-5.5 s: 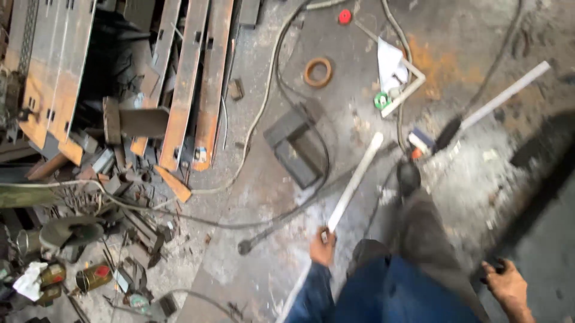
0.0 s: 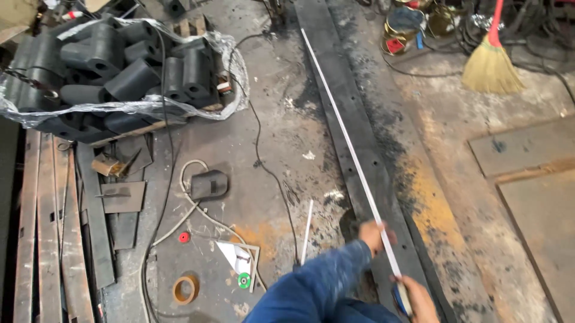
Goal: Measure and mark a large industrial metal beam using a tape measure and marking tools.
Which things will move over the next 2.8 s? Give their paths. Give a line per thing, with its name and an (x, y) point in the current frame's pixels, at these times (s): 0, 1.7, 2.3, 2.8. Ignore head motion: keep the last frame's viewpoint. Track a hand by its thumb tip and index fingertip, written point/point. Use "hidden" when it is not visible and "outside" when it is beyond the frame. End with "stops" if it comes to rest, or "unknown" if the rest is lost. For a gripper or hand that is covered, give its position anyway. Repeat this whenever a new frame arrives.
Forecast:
tape measure with white blade: (402, 296) (402, 300) (407, 312) (404, 318)
left hand: (380, 220)/(385, 222) (359, 160)/(359, 157) (370, 181)/(368, 178) (371, 193)/(370, 191)
right hand: (403, 281)/(395, 283) (405, 285)/(402, 284) (408, 299)/(406, 300) (405, 301)/(401, 303)

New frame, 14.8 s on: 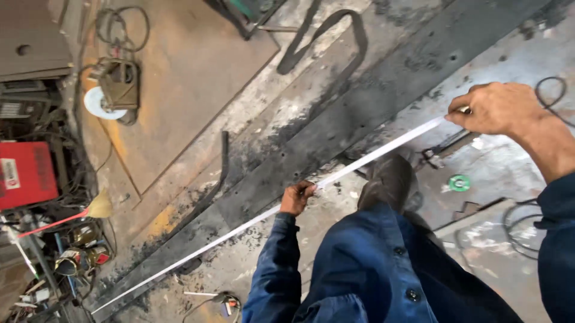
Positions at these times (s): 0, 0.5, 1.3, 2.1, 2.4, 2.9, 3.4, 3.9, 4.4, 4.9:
tape measure with white blade: (462, 113) outside outside outside outside outside outside outside outside outside
left hand: (315, 184)/(312, 186) (430, 89)/(427, 93) outside outside outside outside outside outside outside outside
right hand: (449, 117)/(454, 110) outside outside outside outside outside outside outside outside outside

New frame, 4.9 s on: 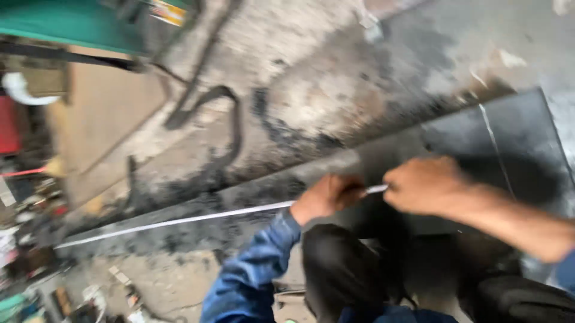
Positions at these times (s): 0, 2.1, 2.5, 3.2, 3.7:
left hand: (364, 197)/(362, 192) outside outside unknown

